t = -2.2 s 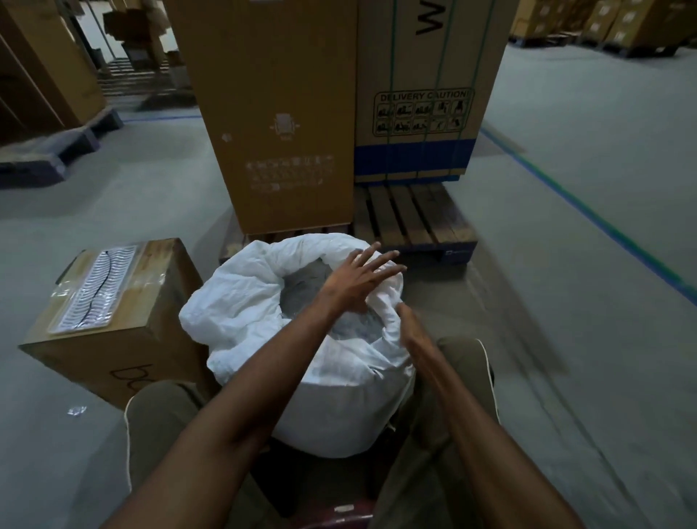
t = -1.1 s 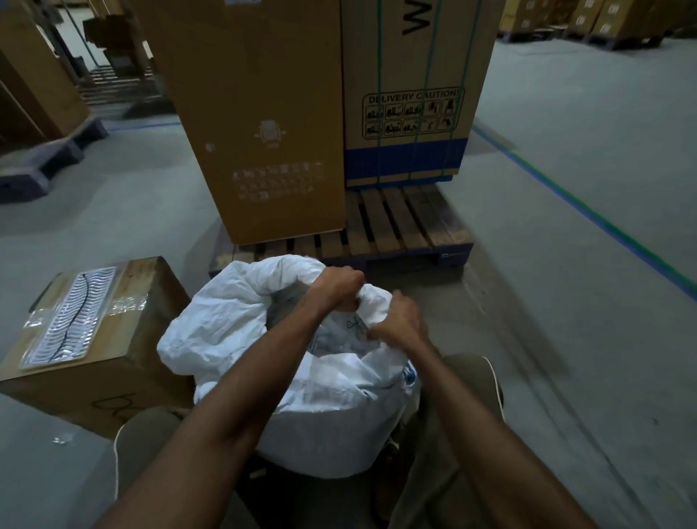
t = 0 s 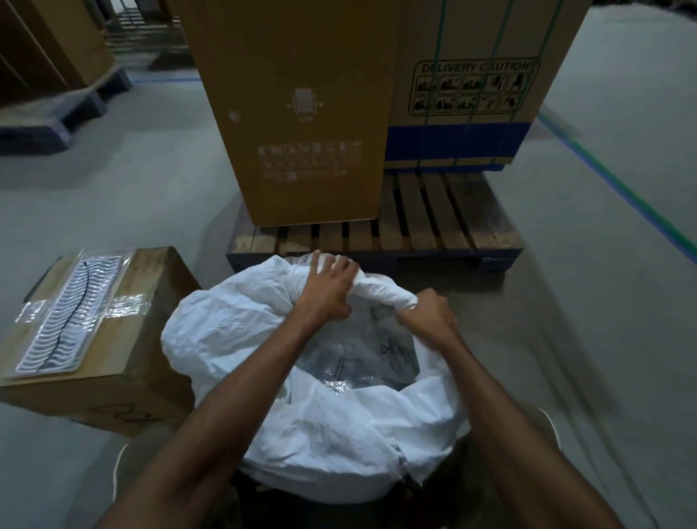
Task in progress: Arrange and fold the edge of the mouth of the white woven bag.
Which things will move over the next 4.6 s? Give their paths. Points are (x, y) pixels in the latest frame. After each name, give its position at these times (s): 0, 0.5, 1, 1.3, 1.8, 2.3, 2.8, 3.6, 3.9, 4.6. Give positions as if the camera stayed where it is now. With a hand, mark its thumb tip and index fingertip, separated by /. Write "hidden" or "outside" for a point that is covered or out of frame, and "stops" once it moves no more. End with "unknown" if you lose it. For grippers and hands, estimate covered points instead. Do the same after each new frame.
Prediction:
white woven bag: (327, 376) (334, 379) (341, 372) (345, 375) (343, 364) (344, 372) (346, 362) (340, 363) (334, 357) (323, 359)
left hand: (349, 312)/(355, 270) (355, 302)/(358, 280) (322, 285)/(322, 266) (307, 304)/(300, 247) (269, 286)/(277, 274) (293, 306)/(255, 274) (286, 306)/(273, 291) (272, 321)/(232, 312) (248, 340)/(241, 325) (223, 339)/(238, 335)
right hand: (396, 313)/(411, 310) (377, 302)/(377, 280) (356, 288)/(351, 243) (351, 270)/(348, 265) (334, 282)/(323, 227) (304, 277)/(306, 257) (293, 288)/(275, 272) (257, 285)/(253, 279) (252, 303)/(210, 278) (214, 313)/(202, 274)

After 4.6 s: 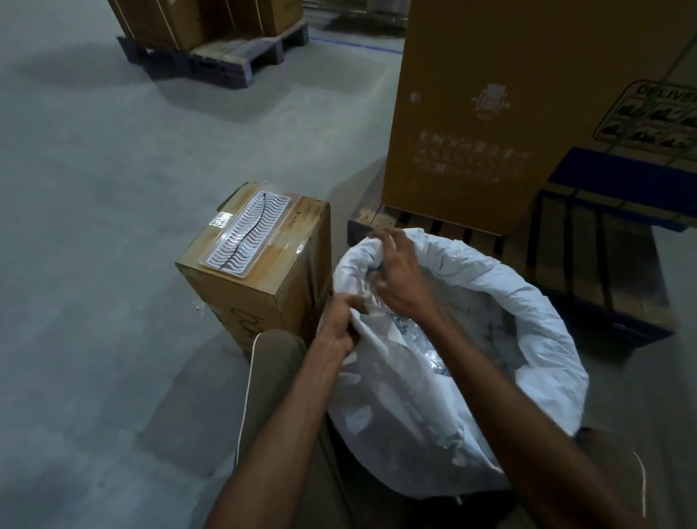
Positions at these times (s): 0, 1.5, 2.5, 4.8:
white woven bag: (452, 360) (433, 418) (431, 412) (427, 406)
left hand: (370, 303)/(379, 304) (341, 393)/(371, 390) (373, 421)/(377, 424) outside/(502, 467)
right hand: (368, 278)/(370, 241) (393, 498)/(381, 425) (459, 493)/(446, 477) (526, 478)/(493, 448)

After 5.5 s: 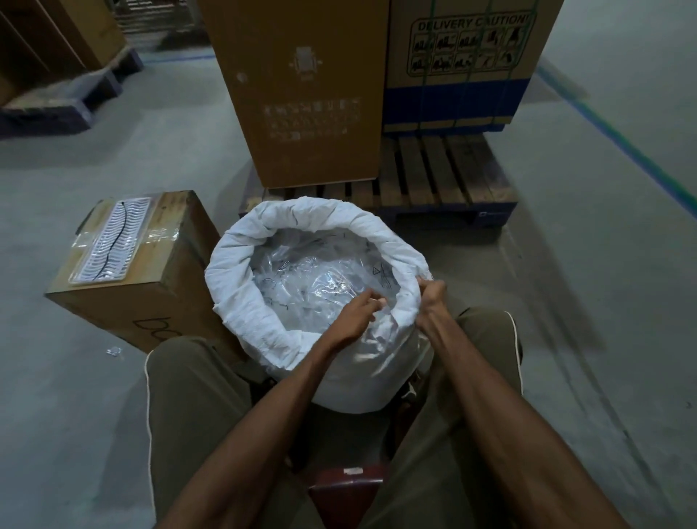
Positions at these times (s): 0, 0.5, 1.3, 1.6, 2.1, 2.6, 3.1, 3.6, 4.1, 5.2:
left hand: (384, 305)/(385, 303) (391, 264)/(404, 258) (409, 236)/(397, 245) (369, 227)/(359, 236) (363, 220)/(362, 212) (350, 200)/(343, 208) (338, 204)/(335, 216) (323, 218)/(316, 211) (321, 199)/(316, 211) (274, 237)/(261, 225)
right hand: (422, 280)/(408, 289) (420, 253)/(418, 266) (406, 239)/(406, 248) (402, 244)/(400, 253) (369, 236)/(378, 226) (359, 228)/(367, 217) (353, 222)/(355, 208) (356, 209)/(359, 222) (329, 209)/(337, 217) (295, 213)/(292, 214)

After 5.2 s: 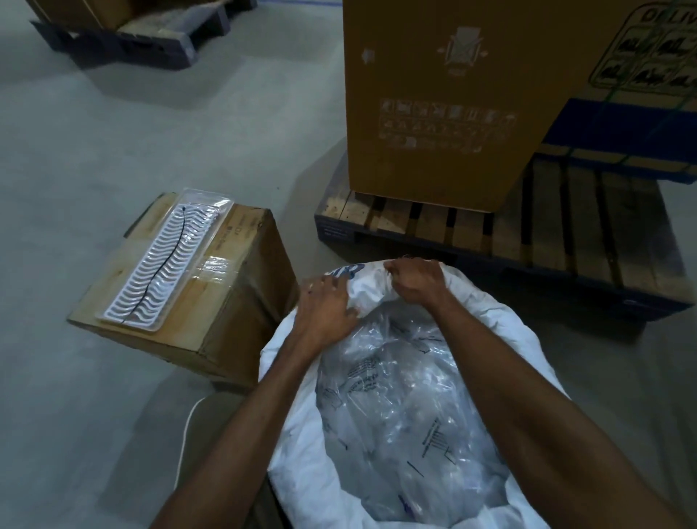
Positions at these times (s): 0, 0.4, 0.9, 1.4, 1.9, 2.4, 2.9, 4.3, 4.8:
white woven bag: (408, 401) (418, 395) (419, 403) (429, 407) (425, 423) (421, 464) (415, 475) (419, 492) (425, 460)
left hand: (358, 306)/(344, 278) (331, 282)/(340, 290) (307, 336)/(299, 324) (317, 332)/(303, 334) (287, 359)/(300, 369) (303, 436)/(304, 462) (293, 432)/(309, 430) outside outside
right hand: (392, 272)/(386, 266) (368, 306)/(348, 264) (339, 307)/(346, 283) (331, 328)/(323, 306) (295, 399)/(315, 361) (297, 459)/(305, 454) outside/(326, 506) outside outside/(449, 526)

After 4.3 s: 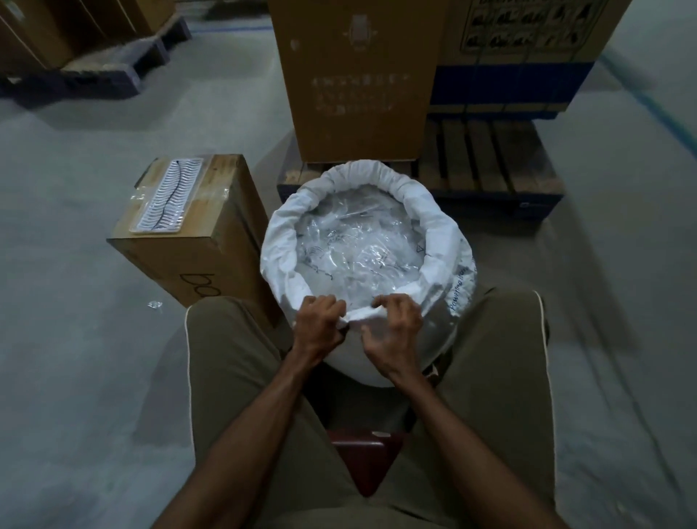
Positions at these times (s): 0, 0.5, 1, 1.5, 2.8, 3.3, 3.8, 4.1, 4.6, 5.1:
left hand: (338, 331)/(338, 320) (382, 355)/(367, 337) (410, 341)/(398, 312) (421, 331)/(405, 303) (460, 276)/(453, 278) (458, 285)/(455, 279) (433, 220)/(432, 220) (445, 215)/(436, 224) (416, 213)/(410, 210) (409, 194)/(411, 188)
right hand: (364, 330)/(375, 308) (393, 309)/(401, 316) (415, 314)/(403, 310) (438, 295)/(429, 303) (456, 276)/(441, 283) (458, 245)/(459, 254) (459, 239)/(448, 248) (443, 224)/(451, 222) (436, 219)/(442, 223) (414, 212)/(423, 215)

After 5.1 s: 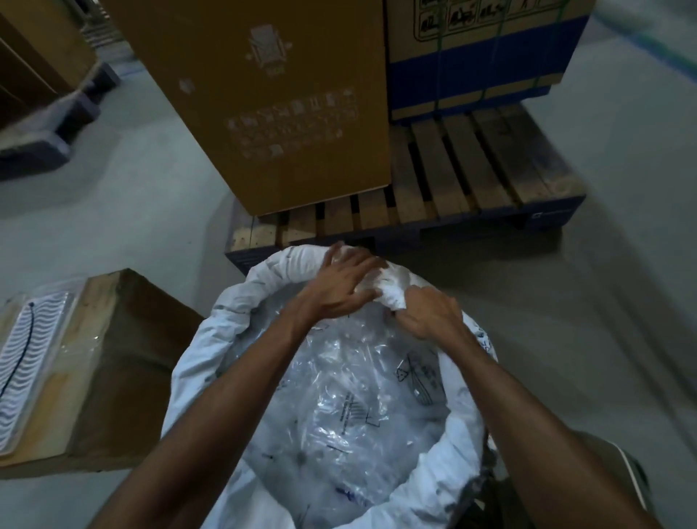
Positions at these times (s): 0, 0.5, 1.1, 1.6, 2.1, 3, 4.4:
white woven bag: (332, 398) (339, 393) (340, 380) (346, 376) (352, 378) (344, 395) (333, 503)
left hand: (379, 283)/(382, 266) (364, 258)/(352, 280) (330, 254)/(314, 270) (323, 264)/(307, 254) (318, 253)/(313, 275) (252, 304)/(243, 301) outside
right hand: (392, 306)/(408, 301) (371, 291)/(378, 257) (364, 266)/(377, 258) (345, 260)/(347, 267) (333, 281)/(332, 258) (336, 272)/(333, 251) outside

